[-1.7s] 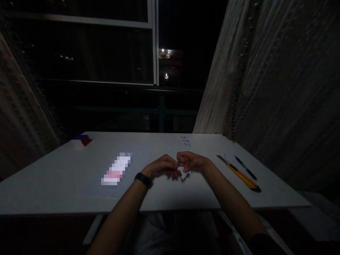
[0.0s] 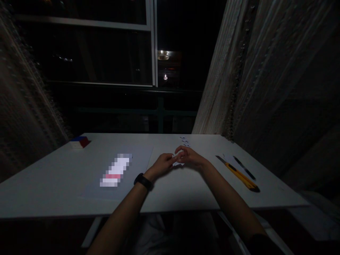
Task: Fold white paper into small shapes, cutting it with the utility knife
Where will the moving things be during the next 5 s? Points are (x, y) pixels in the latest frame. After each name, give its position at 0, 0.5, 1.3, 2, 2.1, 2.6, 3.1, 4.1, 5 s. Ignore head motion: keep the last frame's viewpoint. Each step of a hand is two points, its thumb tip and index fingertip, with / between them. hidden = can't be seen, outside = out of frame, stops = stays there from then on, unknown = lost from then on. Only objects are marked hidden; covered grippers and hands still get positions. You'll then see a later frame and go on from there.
small folded white paper: (177, 159) (177, 152) (173, 152) (173, 154) (173, 154) (174, 154) (174, 154) (177, 162) (173, 155)
left hand: (179, 157)/(174, 166) (175, 151)/(171, 161) (173, 148)/(171, 159) (174, 151)/(172, 158) (174, 151)/(172, 158) (175, 151)/(174, 157) (175, 152)/(174, 158) (177, 160)/(177, 164) (177, 156)/(175, 156)
right hand: (178, 162)/(177, 154) (176, 157)/(176, 148) (177, 155)/(176, 151) (175, 154)/(175, 154) (175, 153)/(176, 153) (175, 151)/(177, 152) (175, 152)/(177, 153) (178, 159)/(178, 158) (174, 151)/(176, 153)

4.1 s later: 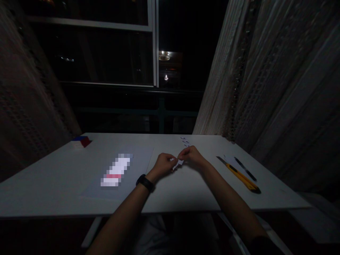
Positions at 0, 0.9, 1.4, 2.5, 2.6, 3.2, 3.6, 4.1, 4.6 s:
small folded white paper: (178, 162) (174, 156) stops
left hand: (178, 160)/(178, 165) (178, 156)/(176, 157) (178, 157)/(176, 155) (177, 154)/(175, 155) (177, 154)/(175, 155) (177, 155)/(175, 156) (176, 155)/(175, 156) (178, 155)/(176, 156) (178, 157)/(176, 159)
right hand: (179, 159)/(179, 158) (175, 151)/(177, 153) (176, 152)/(178, 154) (177, 149)/(177, 152) (177, 149)/(178, 152) (176, 151)/(178, 153) (176, 151)/(178, 153) (177, 150)/(178, 152) (175, 154)/(177, 155)

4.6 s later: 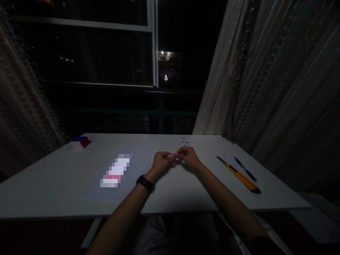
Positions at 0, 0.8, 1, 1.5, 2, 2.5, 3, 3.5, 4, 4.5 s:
small folded white paper: (174, 157) (175, 156) (175, 158) (175, 156) (175, 156) (174, 154) (174, 153) (171, 153) (171, 155) (169, 152)
left hand: (177, 158)/(176, 160) (174, 152)/(173, 159) (174, 153)/(172, 161) (174, 153)/(172, 160) (173, 152)/(171, 160) (172, 150)/(170, 158) (174, 150)/(172, 155) (171, 149)/(169, 154) (174, 150)/(171, 152) (175, 155)/(170, 151)

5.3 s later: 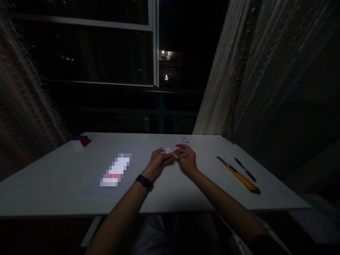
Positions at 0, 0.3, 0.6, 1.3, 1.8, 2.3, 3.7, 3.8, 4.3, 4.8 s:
right hand: (176, 151)/(174, 153) (179, 154)/(174, 154) (179, 154)/(174, 154) (178, 158)/(173, 156) (177, 157)/(172, 157) (174, 150)/(174, 159) (174, 150)/(174, 156) (174, 150)/(174, 157) (172, 152)/(176, 159) (172, 157)/(175, 160)

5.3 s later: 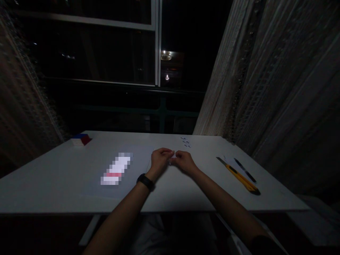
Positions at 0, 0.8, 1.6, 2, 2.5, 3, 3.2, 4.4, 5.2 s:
left hand: (174, 153)/(172, 153) (176, 154)/(173, 152) (168, 146)/(171, 156) (171, 148)/(172, 155) (175, 154)/(173, 155) (177, 157)/(174, 157) (176, 157)/(172, 156) (178, 160)/(174, 157) (175, 154)/(170, 148)
right hand: (171, 159)/(177, 161) (170, 160)/(179, 163) (176, 154)/(175, 152) (174, 158)/(171, 151) (173, 155)/(175, 147) (175, 162)/(176, 153) (174, 161)/(176, 152) (175, 156)/(177, 151) (173, 155)/(172, 150)

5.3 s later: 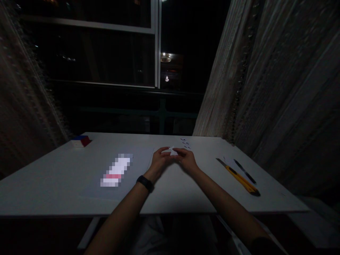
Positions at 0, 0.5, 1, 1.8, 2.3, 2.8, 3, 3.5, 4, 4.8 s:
small folded white paper: (172, 151) (172, 151) (172, 151) (174, 153) (174, 155) (174, 154) (174, 154) (174, 154) (175, 157) (175, 157)
left hand: (176, 157)/(170, 148) (175, 157)/(170, 149) (174, 157)/(169, 148) (171, 148)/(171, 149) (174, 153)/(172, 152) (174, 154)/(172, 152) (173, 153)/(172, 152) (174, 156)/(171, 152) (174, 157)/(172, 153) (172, 158)/(172, 155)

